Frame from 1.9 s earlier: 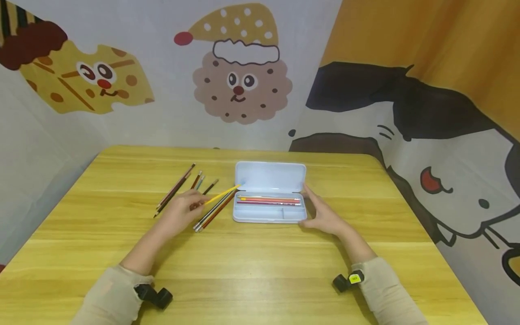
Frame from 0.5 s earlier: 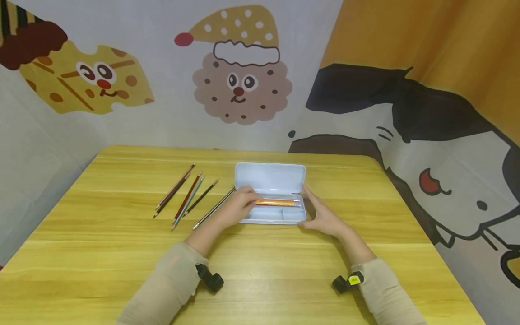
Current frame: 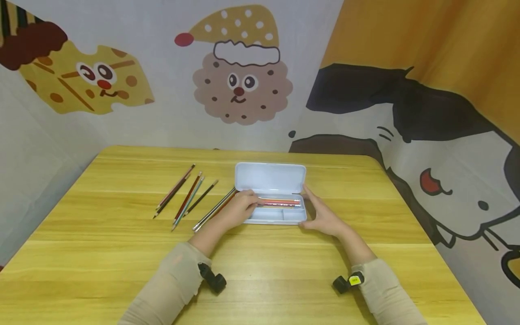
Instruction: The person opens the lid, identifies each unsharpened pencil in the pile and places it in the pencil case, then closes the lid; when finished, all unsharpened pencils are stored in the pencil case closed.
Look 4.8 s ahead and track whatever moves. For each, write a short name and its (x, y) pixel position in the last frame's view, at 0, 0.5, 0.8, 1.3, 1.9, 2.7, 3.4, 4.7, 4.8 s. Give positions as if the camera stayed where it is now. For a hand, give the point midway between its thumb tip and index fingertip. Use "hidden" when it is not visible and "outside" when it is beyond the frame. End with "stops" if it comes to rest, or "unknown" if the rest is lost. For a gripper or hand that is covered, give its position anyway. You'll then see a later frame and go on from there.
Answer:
dark striped pencil: (214, 209) (214, 209) (214, 209) (214, 209) (215, 203) (215, 201) (215, 178) (271, 199) (271, 200)
left hand: (262, 205) (255, 205) (240, 203) (215, 207) (207, 214) (202, 212) (199, 196) (253, 201) (255, 202)

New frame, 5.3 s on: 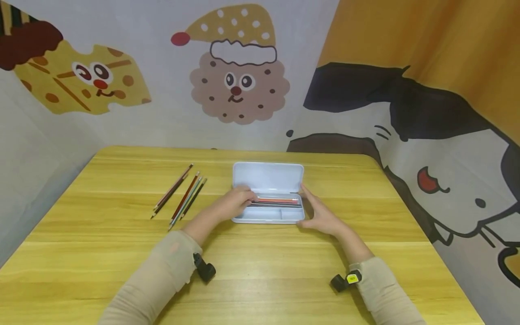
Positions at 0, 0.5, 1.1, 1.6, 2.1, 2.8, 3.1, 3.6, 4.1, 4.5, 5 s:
pale gold pencil: (213, 213) (213, 213) (213, 213) (213, 213) (213, 213) (214, 211) (213, 207) (207, 196) (215, 180) (239, 186) (261, 195)
left hand: (255, 203) (254, 203) (230, 204) (209, 215) (207, 220) (208, 218) (205, 216) (197, 206) (198, 196) (218, 199) (239, 200)

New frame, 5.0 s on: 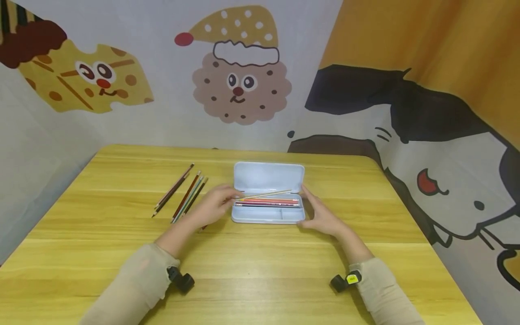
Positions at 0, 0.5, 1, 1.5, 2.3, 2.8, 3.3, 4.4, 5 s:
light blue pencil case: (268, 194) (268, 194) (268, 194) (268, 194) (268, 194) (268, 194) (268, 195) (270, 202) (269, 205)
pale gold pencil: (262, 195) (268, 200) (268, 204) stops
left hand: (240, 200) (252, 202) (255, 204) (256, 203) (247, 176) (246, 163) (250, 165) (250, 191) (250, 203)

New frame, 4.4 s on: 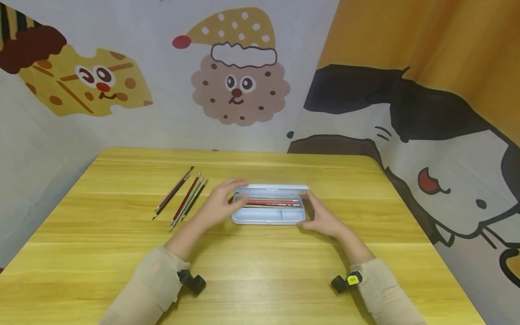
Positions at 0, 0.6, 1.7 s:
left hand: (250, 192) (249, 205) (250, 226)
right hand: (300, 207) (298, 207) (291, 226)

